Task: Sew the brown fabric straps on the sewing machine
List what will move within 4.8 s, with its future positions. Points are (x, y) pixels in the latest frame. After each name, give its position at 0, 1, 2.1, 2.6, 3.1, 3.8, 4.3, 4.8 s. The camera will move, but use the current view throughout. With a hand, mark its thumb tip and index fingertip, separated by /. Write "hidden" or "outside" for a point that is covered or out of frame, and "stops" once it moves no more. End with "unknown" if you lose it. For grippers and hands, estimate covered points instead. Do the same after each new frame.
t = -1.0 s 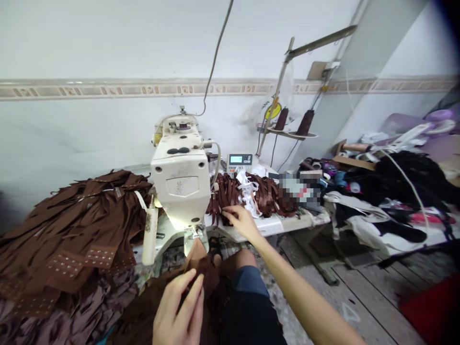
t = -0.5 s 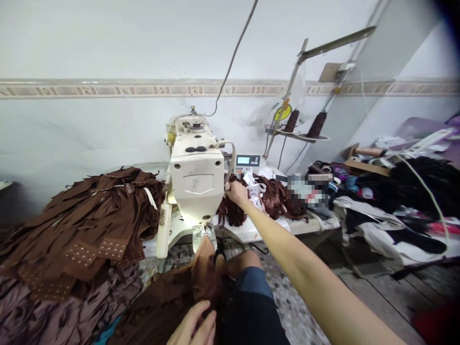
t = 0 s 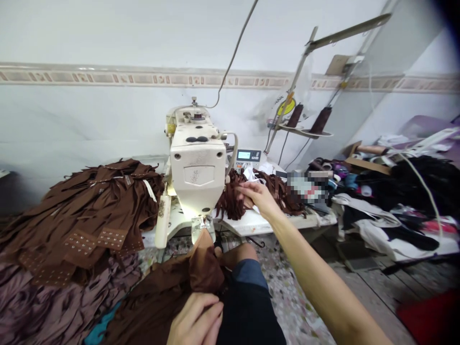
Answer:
brown fabric garment piece: hidden (206, 270) (206, 286) (209, 290) (209, 295) (206, 290) (197, 293) (201, 302)
narrow brown strap: (240, 196) (220, 279) (212, 277) (214, 272) (215, 271) (207, 265) (212, 246) (214, 249)
right hand: (236, 188)/(236, 192) (222, 284)/(229, 285) (202, 229)/(210, 233) (215, 259)/(216, 272) (218, 254)/(218, 271) (223, 244)/(224, 254) (207, 262)/(218, 257) (213, 234)/(217, 237)

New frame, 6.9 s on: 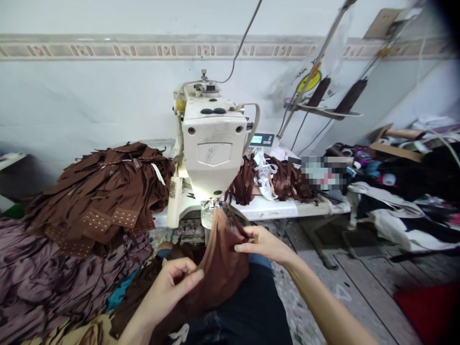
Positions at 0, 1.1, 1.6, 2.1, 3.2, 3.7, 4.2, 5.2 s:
brown fabric garment piece: (219, 266) (221, 277) (215, 284) (217, 272) (230, 247) (225, 246) (220, 251) (212, 265)
left hand: (200, 268)/(193, 280) (208, 251)/(211, 259) (222, 267)/(217, 282) (210, 242)/(226, 228) (211, 237)/(220, 222) (207, 247)/(217, 236) (201, 270)/(210, 258) (201, 234)/(199, 238)

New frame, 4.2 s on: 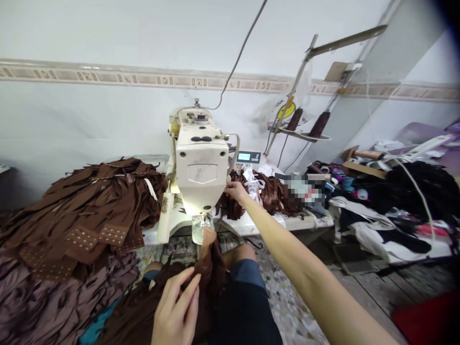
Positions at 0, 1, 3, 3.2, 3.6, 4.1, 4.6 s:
brown fabric garment piece: (208, 270) (200, 286) (201, 272) (201, 272) (201, 272) (211, 269) (210, 280)
narrow brown strap: hidden (238, 206) (233, 270) (237, 313) (231, 286) (212, 267) (210, 272)
left hand: (190, 293)/(200, 279) (191, 253)/(189, 257) (228, 310)/(232, 283) (244, 320)/(237, 283) (219, 330)/(218, 339) (204, 264)/(209, 245) (208, 253)/(208, 240)
right hand: (218, 188)/(220, 186) (234, 198)/(236, 196) (241, 276)/(241, 278) (243, 325)/(245, 329) (238, 251)/(243, 250) (218, 305)/(223, 312) (207, 306)/(215, 316)

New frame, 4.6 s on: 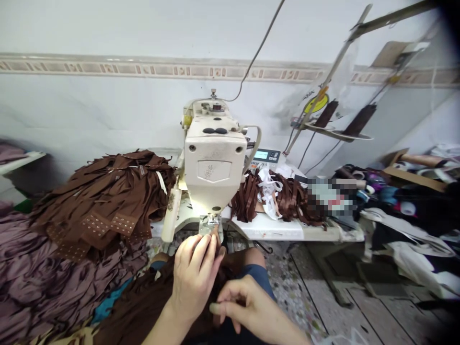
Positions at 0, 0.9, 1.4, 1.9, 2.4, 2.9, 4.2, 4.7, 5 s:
brown fabric garment piece: (214, 283) (211, 290) (215, 292) (219, 292) (212, 286) (205, 288) (215, 284) (215, 278) (199, 275)
narrow brown strap: (215, 273) (221, 264) (219, 265) (220, 259) (210, 253) (221, 242) (229, 212) (228, 210) (230, 224)
left hand: (215, 253)/(216, 240) (207, 256)/(220, 243) (213, 257)/(220, 241) (215, 250)/(218, 232) (198, 253)/(202, 235) (210, 247)/(208, 257) (210, 259)/(220, 238) (210, 263)/(217, 239) (182, 268)/(186, 266)
right hand: (209, 309)/(217, 320) (220, 254)/(216, 263) (225, 255)/(221, 265) (223, 242)/(224, 253) (229, 249)/(230, 261) (216, 256)/(229, 252) (221, 212)/(217, 212) (217, 208)/(218, 209) (237, 224)/(241, 239)

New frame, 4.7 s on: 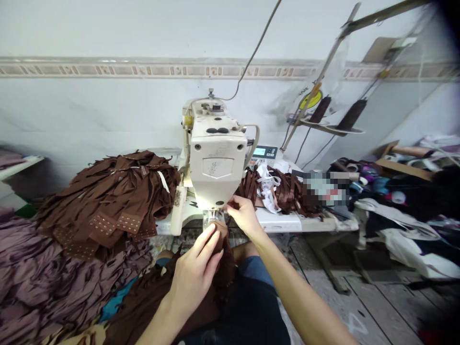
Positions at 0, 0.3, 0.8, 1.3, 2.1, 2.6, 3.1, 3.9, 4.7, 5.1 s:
brown fabric garment piece: (221, 268) (205, 267) (204, 267) (220, 292) (232, 292) (222, 267) (225, 268) (229, 261) (221, 241) (219, 245)
narrow brown strap: (230, 206) (233, 219) (235, 237) (228, 267) hidden hidden hidden hidden (232, 222) (237, 227)
left hand: (216, 255)/(222, 233) (189, 261)/(192, 260) (175, 243)/(178, 235) (222, 284)/(221, 284) (237, 284)/(232, 296) (219, 249)/(226, 237) (218, 257)/(225, 244) (224, 250)/(228, 232) (221, 277)/(229, 263) (200, 297)/(204, 286)
right hand: (220, 204)/(221, 206) (239, 219)/(243, 232) (244, 249)/(251, 258) (230, 273)/(229, 270) (239, 247)/(246, 258) (223, 223)/(222, 232) (226, 239)/(216, 230) (230, 228)/(228, 235) (238, 227)/(234, 236) (256, 227)/(245, 239)

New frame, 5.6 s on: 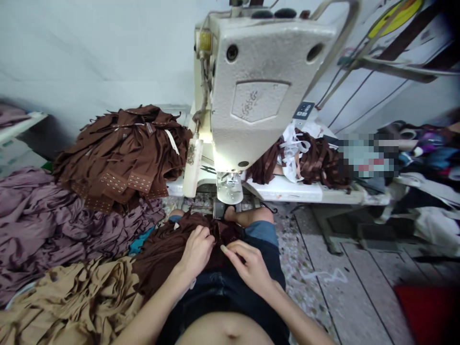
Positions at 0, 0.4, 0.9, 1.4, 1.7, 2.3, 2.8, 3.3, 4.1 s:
brown fabric garment piece: (208, 251) (216, 257) (231, 259) (225, 250) (229, 259) (225, 257) (221, 263) stops
left hand: (212, 241)/(214, 247) (214, 236)/(214, 241) (225, 238)/(223, 242) (238, 263)/(239, 238) (239, 248)/(233, 252) (239, 237)/(244, 239) (236, 242)/(236, 246) (233, 240)/(230, 224) (237, 238)/(233, 238)
right hand: (227, 250)/(225, 258) (223, 234)/(234, 247) (249, 266)/(248, 257) (230, 246)/(240, 245) (242, 238)/(246, 239) (246, 233)/(240, 229) (236, 239)/(234, 245) (239, 236)/(235, 240) (232, 233)/(233, 235)

